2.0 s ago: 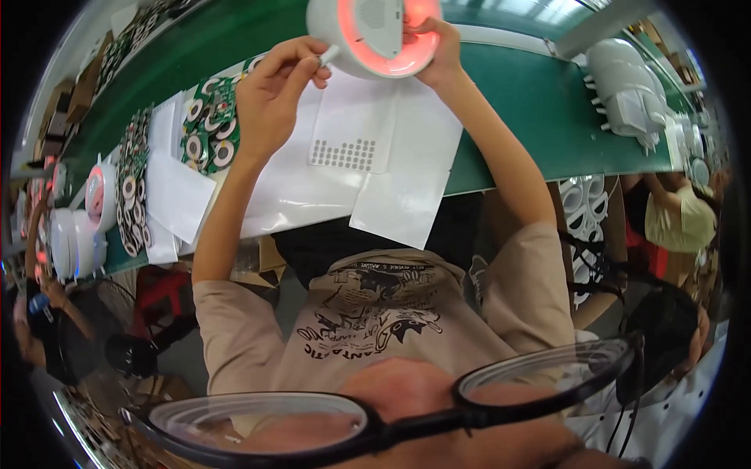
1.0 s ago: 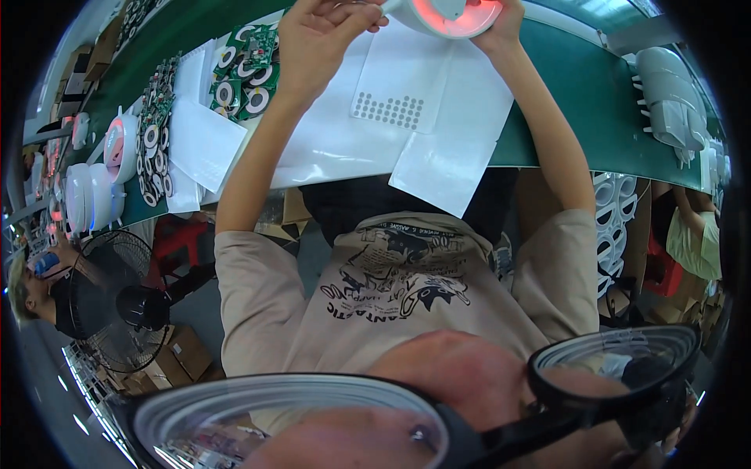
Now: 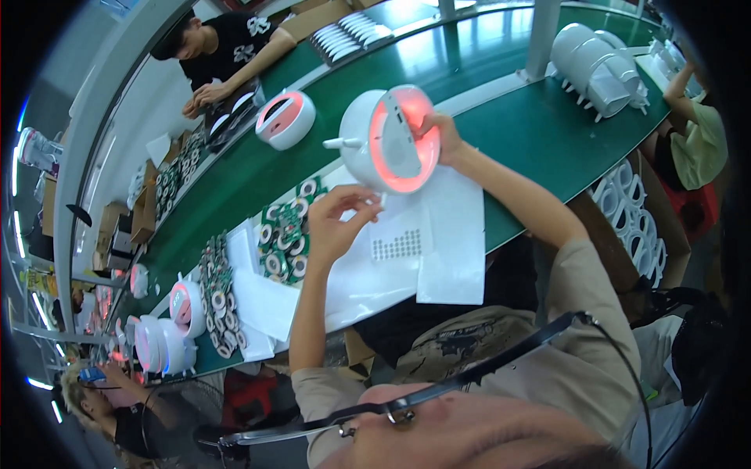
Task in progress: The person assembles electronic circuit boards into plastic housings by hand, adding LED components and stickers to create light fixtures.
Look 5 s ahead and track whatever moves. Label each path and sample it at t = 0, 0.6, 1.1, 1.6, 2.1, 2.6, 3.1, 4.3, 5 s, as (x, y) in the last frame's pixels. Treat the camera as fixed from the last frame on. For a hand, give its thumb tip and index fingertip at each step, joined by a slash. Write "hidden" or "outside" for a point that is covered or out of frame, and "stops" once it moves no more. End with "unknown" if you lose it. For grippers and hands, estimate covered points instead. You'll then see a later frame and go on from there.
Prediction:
white G-shaped lamp with pink light: (388, 138) (370, 140) (388, 108) (378, 115) (373, 126) (363, 128) (378, 141) (387, 143) (391, 140)
left hand: (373, 208)/(367, 194) (344, 198)/(335, 183) (385, 243)/(385, 237) (389, 244)/(388, 239) (388, 247)/(391, 242) (322, 192)/(324, 190) (335, 195)/(337, 194) (352, 205)/(355, 204) (352, 202)/(355, 203)
right hand: (417, 130)/(406, 119) (405, 129)/(399, 125) (423, 109)/(419, 102) (412, 113)/(408, 106) (405, 124)/(405, 119) (399, 119)/(395, 116) (409, 136)/(400, 128) (416, 131)/(394, 125) (422, 129)/(393, 120)

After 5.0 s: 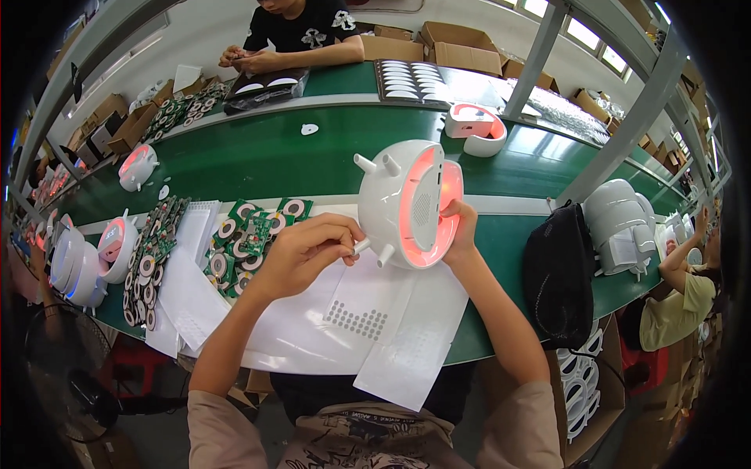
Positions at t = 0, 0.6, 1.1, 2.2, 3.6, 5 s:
white G-shaped lamp with pink light: (410, 204) (413, 212) (429, 187) (415, 201) (423, 193) (372, 136)
white sheet of grey dot stickers: (366, 293) (366, 293) (366, 293) (366, 293) (366, 293) (376, 256)
left hand: (343, 249)/(346, 253) (354, 259)/(356, 254) (339, 307)/(338, 302) (342, 307)/(342, 303) (340, 230)/(338, 204) (351, 162)/(366, 129)
right hand: (445, 210)/(422, 186) (449, 213)/(432, 194) (460, 201)/(441, 174) (445, 210)/(431, 191) (461, 211)/(449, 179) (394, 274)/(385, 249)

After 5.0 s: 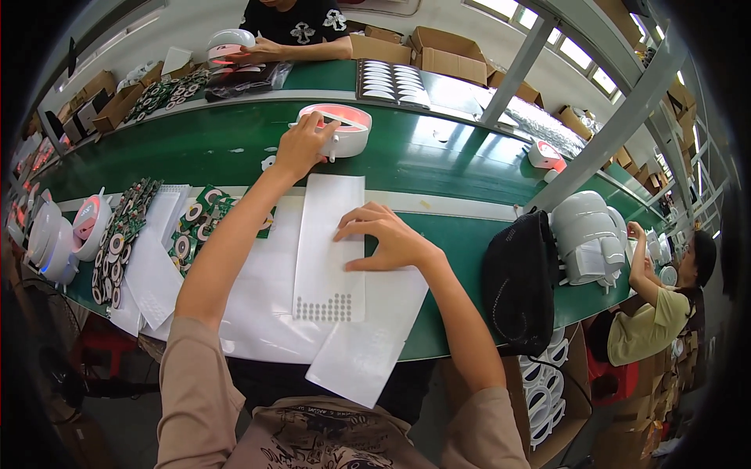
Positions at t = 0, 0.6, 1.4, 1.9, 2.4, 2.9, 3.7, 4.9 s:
green circuit board with coil: hidden hidden hidden hidden (149, 195) (300, 213) (308, 227) (295, 226)
green circuit board with coil: hidden hidden hidden hidden hidden (323, 223) (346, 231) (332, 252)
white sheet of grey dot stickers: (331, 247) (321, 248) (307, 230) stops
left hand: (319, 156)/(336, 125) (318, 235)/(319, 230) (237, 186)/(239, 174) (165, 220)/(166, 188) (158, 220)/(149, 176) (328, 202)/(304, 196) (313, 234)/(316, 218) (301, 224)/(308, 215)
right hand: (350, 268)/(342, 242) (346, 265)/(341, 233) (347, 265)/(340, 233) (349, 263)/(340, 232) (349, 264)/(343, 233) (323, 260)/(323, 219) (333, 234)/(332, 221) (326, 269)/(320, 239)

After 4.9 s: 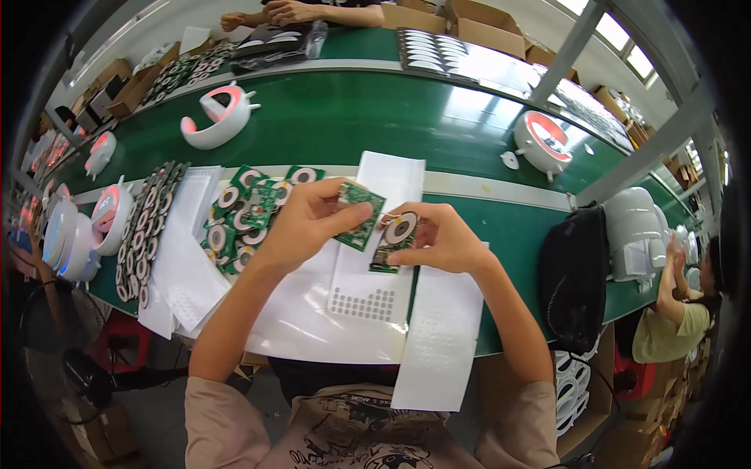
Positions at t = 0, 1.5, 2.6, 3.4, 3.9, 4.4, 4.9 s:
white G-shaped lamp with pink light: (218, 117) (218, 117) (218, 117) (218, 117) (218, 117) (218, 117) (395, 108)
green circuit board with coil: (358, 216) (282, 227) stops
green circuit board with coil: (394, 242) (305, 227) (305, 227) (305, 227) (305, 227) hidden hidden
left hand: (365, 214)/(371, 202) (375, 287)/(373, 282) (381, 267)/(390, 257) (386, 265)/(390, 253) (380, 255)/(382, 246) (368, 228)/(368, 219) (367, 216)/(365, 215)
right hand: (389, 262)/(381, 227) (418, 193)/(410, 194) (397, 261)/(394, 265) (392, 260)/(392, 266) (390, 248)/(389, 253) (424, 185)/(420, 197) (419, 146)/(413, 120)

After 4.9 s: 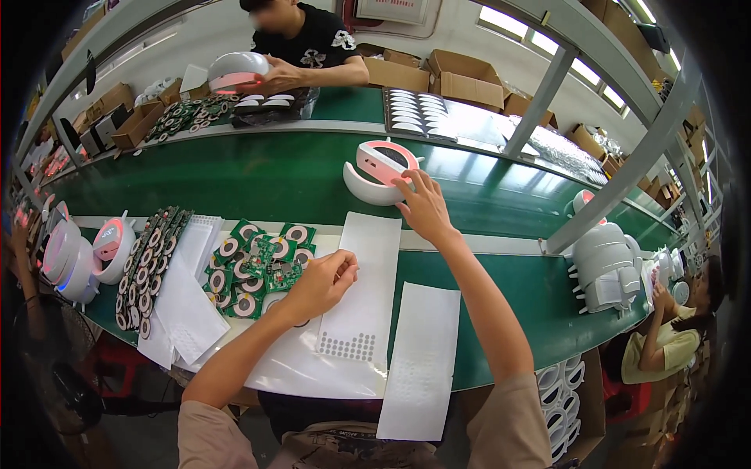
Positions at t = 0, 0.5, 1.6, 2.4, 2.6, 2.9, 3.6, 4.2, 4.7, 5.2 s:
white G-shaped lamp with pink light: (380, 172) (402, 176) (376, 218) (387, 230) (388, 233) (394, 236) (386, 233) (394, 234) (402, 228) (394, 228)
left hand: (354, 268)/(353, 267) (356, 276)/(353, 273) (318, 228)/(321, 227) (322, 249)/(329, 246) (324, 252)/(330, 249) (322, 252)/(328, 249) (319, 253)/(320, 245) (322, 253)/(319, 228) (305, 267)/(324, 253) (119, 360)/(415, 447)
right hand: (402, 204)/(396, 180) (410, 209)/(410, 189) (418, 228)/(412, 217) (434, 223)/(412, 231) (433, 224)/(408, 230) (430, 226)/(407, 230) (426, 230)/(403, 230) (428, 227)/(405, 231) (439, 225)/(416, 229) (436, 225)/(413, 221)

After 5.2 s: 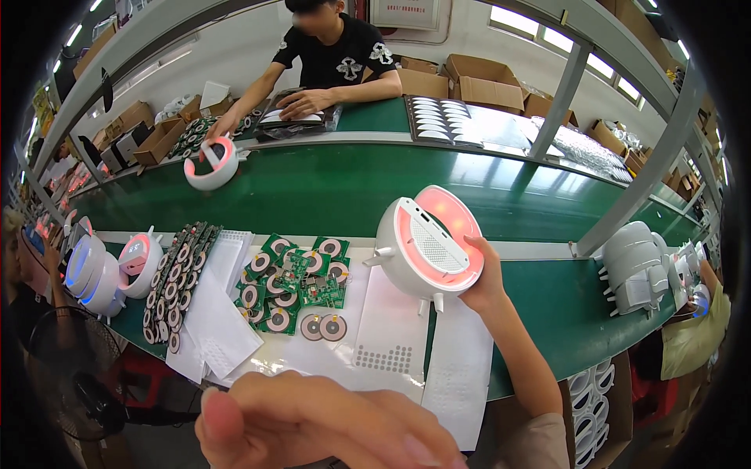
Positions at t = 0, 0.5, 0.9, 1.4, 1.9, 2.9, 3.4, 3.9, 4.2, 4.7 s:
white G-shaped lamp with pink light: (429, 243) (427, 245) (430, 248) (442, 235) (446, 238) (449, 229) (444, 232) (438, 238) (429, 246) (425, 250)
left hand: (160, 399)/outside (154, 422)/outside (149, 419)/outside (321, 294)/(317, 289) (317, 277)/(316, 272) (391, 352)/(390, 346) (394, 351)/(394, 346) (364, 239)/(370, 240) (363, 248)/(370, 243) (362, 255)/(368, 250)
right hand: (467, 236)/(444, 232) (465, 237)/(442, 234) (469, 237)/(447, 240) (481, 232)/(456, 224) (483, 234)/(460, 227) (487, 230)/(464, 218) (482, 233)/(460, 222) (475, 239)/(451, 229) (466, 246)/(439, 236) (462, 249)/(435, 241)

